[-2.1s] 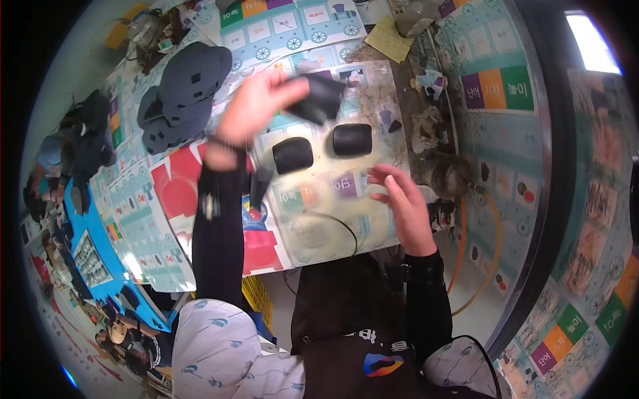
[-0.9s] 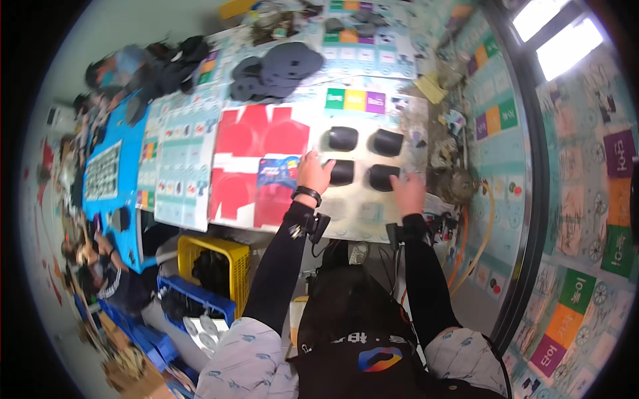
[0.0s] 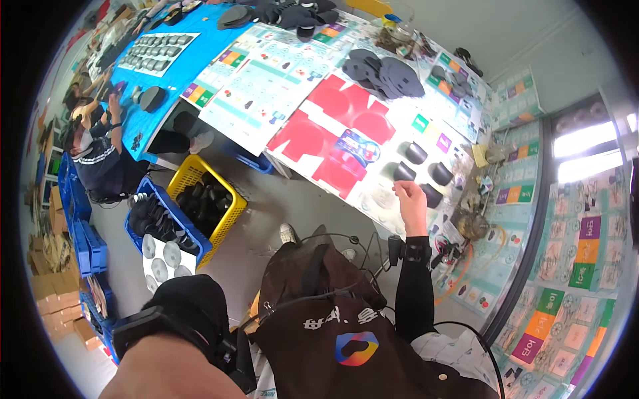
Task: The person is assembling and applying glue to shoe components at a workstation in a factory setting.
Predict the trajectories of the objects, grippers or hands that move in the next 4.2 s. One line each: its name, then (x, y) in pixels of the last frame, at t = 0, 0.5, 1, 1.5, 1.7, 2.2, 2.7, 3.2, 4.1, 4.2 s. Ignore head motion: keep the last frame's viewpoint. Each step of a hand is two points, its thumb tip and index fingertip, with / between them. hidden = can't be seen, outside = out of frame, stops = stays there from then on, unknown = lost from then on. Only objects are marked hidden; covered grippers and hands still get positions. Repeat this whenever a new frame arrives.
right hand: (399, 184)/(397, 184) (299, 148)/(296, 149) (247, 120)/(230, 129) (218, 174)/(214, 166) (173, 178)/(169, 163) (155, 156)/(159, 155) (127, 141)/(129, 142) (108, 100)/(102, 92) (90, 108)/(96, 93) (96, 145)/(100, 131)

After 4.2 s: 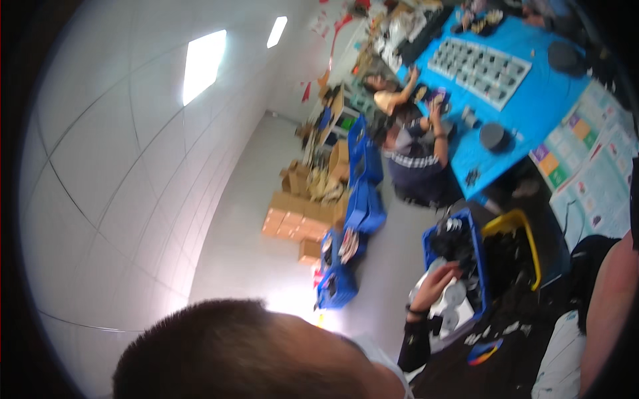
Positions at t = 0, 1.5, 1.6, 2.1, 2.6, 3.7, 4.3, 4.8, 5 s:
left hand: (454, 271)/(458, 263) (442, 194)/(403, 138) (420, 177)/(386, 128) (322, 95)/(303, 61) (341, 152)/(325, 129) (429, 303)/(430, 290) (451, 301)/(455, 289) (471, 295)/(475, 285) (482, 289)/(487, 282)
right hand: (443, 223)/(451, 208) (275, 182)/(321, 168) (306, 150)/(358, 135) (267, 208)/(309, 139) (274, 240)/(286, 176) (405, 251)/(374, 213) (499, 275)/(491, 233) (523, 266)/(538, 261) (545, 231)/(560, 231)

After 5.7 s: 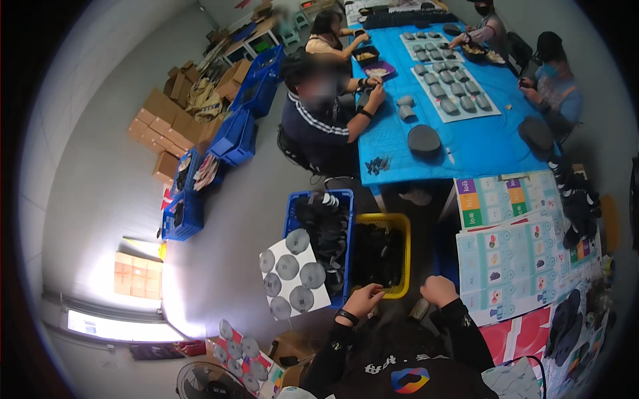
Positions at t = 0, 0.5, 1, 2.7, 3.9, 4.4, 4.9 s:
left hand: (383, 293)/(380, 286) (364, 276)/(370, 273) (325, 268)/(331, 268) (347, 284)/(353, 284) (371, 261)/(363, 260) (396, 280)/(393, 271) (376, 270)/(371, 272)
right hand: (421, 285)/(427, 284) (412, 290)/(418, 291) (426, 275)/(425, 274) (427, 268)/(419, 264) (399, 298)/(397, 299) (396, 305)/(393, 306) (403, 309)/(401, 308)

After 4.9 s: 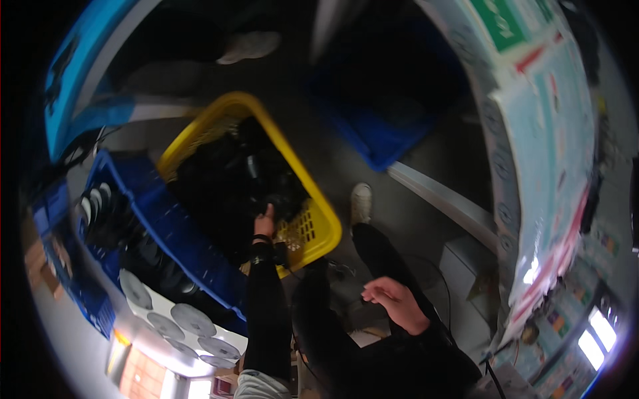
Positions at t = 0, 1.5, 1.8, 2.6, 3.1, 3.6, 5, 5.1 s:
black curved shoe piece: (277, 202) outside outside hidden hidden hidden hidden hidden
black curved shoe piece: (280, 199) outside outside hidden hidden hidden hidden hidden
left hand: (270, 202)/(267, 206) outside outside unknown
right hand: (372, 292)/(367, 288) (413, 384)/(387, 357) unknown

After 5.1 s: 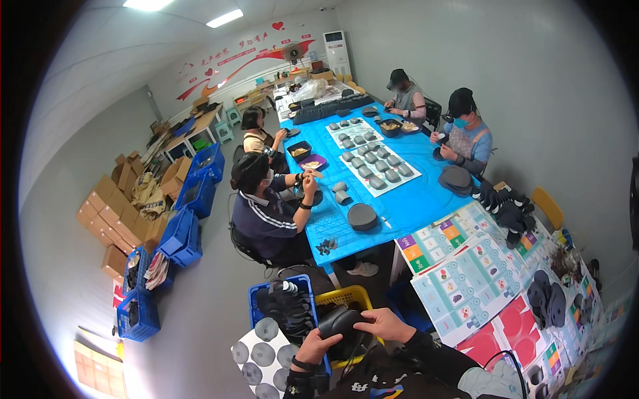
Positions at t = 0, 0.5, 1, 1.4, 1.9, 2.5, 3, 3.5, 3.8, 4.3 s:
black curved shoe piece: (338, 324) (326, 321) (317, 321) (336, 323) (369, 323) (442, 381) outside outside stops
black curved shoe piece: (342, 319) (330, 315) (320, 316) (336, 317) (372, 317) (461, 394) outside outside stops
left hand: (340, 336)/(341, 324) (327, 328)/(329, 317) (315, 329)/(316, 316) (329, 331)/(328, 320) (361, 327)/(366, 318) (436, 367)/(438, 368) outside outside outside/(489, 389) (427, 375)/(422, 376)
right hand: (356, 327)/(359, 325) (348, 308)/(345, 287) (323, 160)/(312, 141) (580, 301)/(560, 347) outside/(386, 395) (458, 392)/(461, 393) outside outside outside outside

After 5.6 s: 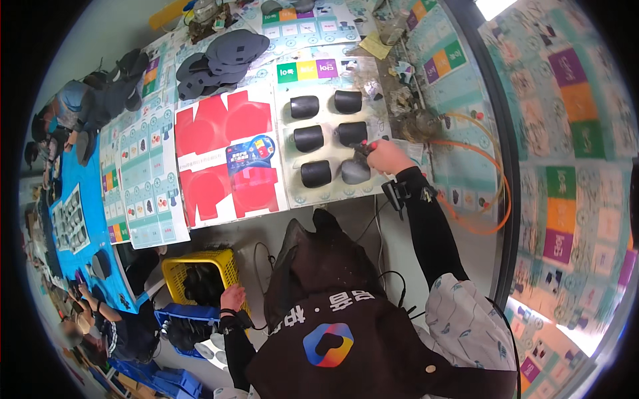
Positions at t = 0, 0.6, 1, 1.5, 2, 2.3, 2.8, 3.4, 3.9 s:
glue spray gun with hoses: (366, 153) (384, 159) (384, 160) (373, 169) (377, 191) (384, 189) (339, 203) (333, 209) (335, 193)
left hand: (236, 286)/(237, 283) (237, 285)/(240, 285) (233, 273)/(235, 274) (225, 267)/(228, 268) (206, 270)/(210, 269) (194, 284)/(198, 283) (190, 281)/(194, 279) (193, 296)/(197, 294) (199, 289)/(202, 286)
right hand: (374, 158)/(375, 162) (379, 173)/(380, 174) (378, 173)/(380, 174) (369, 184)/(371, 183) (370, 202)/(373, 201) (374, 198)/(377, 194) (333, 214)/(334, 207) (330, 216)/(332, 215) (348, 198)/(341, 191)

